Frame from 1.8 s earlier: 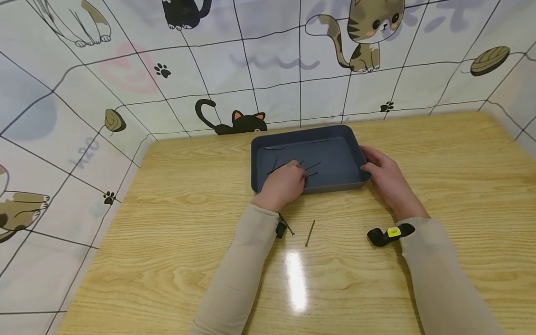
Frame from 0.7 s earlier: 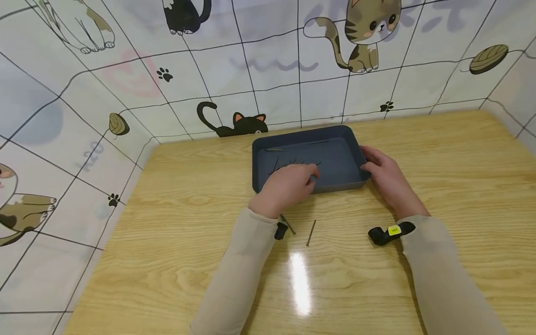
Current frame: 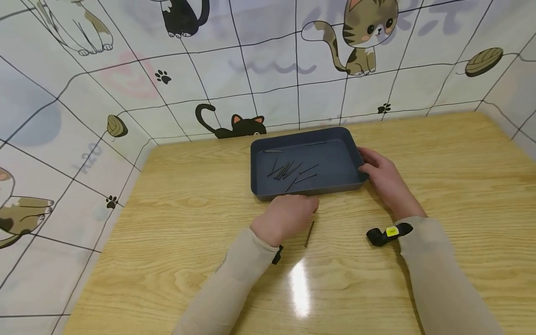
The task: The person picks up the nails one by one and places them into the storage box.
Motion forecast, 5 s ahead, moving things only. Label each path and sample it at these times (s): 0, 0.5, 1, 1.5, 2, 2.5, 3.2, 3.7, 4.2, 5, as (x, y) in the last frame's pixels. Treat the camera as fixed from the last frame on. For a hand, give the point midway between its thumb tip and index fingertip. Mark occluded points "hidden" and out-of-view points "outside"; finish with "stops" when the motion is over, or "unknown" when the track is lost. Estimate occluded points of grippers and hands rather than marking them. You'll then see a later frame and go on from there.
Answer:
thin dark metal nail: (309, 234) (309, 234) (319, 233) (320, 227) (314, 202) (290, 177) hidden hidden hidden hidden
left hand: (315, 217) (313, 223) (310, 223) (311, 223) (307, 204) (291, 180) (289, 174) (290, 178) (296, 182) (297, 186)

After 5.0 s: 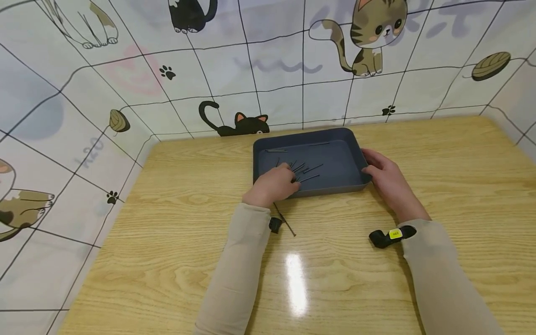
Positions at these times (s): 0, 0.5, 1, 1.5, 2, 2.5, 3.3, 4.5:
thin dark metal nail: (288, 226) (288, 226) (288, 226) (288, 226) (288, 226) (288, 226) (304, 217) (306, 217)
thin dark metal nail: (279, 212) (279, 212) (279, 212) (279, 212) hidden hidden hidden (302, 183)
left hand: (301, 186) (301, 183) (298, 178) (304, 187) (293, 207) (283, 212) (288, 216) (310, 189)

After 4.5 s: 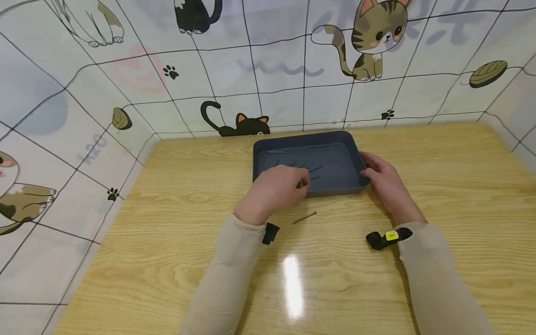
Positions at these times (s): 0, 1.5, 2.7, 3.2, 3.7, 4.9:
thin dark metal nail: (301, 183) hidden hidden (330, 185) (337, 186) (337, 186)
left hand: (309, 189) (324, 189) (328, 184) (328, 183) (321, 207) (318, 205)

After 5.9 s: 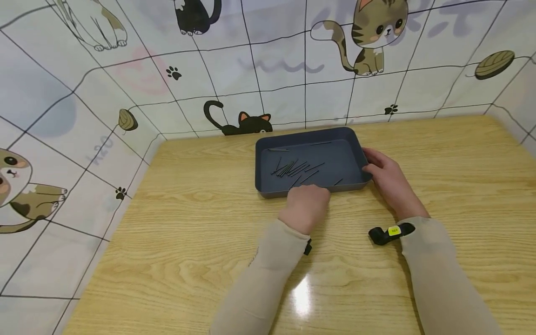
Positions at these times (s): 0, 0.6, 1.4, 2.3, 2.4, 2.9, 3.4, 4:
left hand: (323, 209) (335, 212) (332, 215) (335, 170) (333, 166) (329, 163) (329, 177) (342, 180)

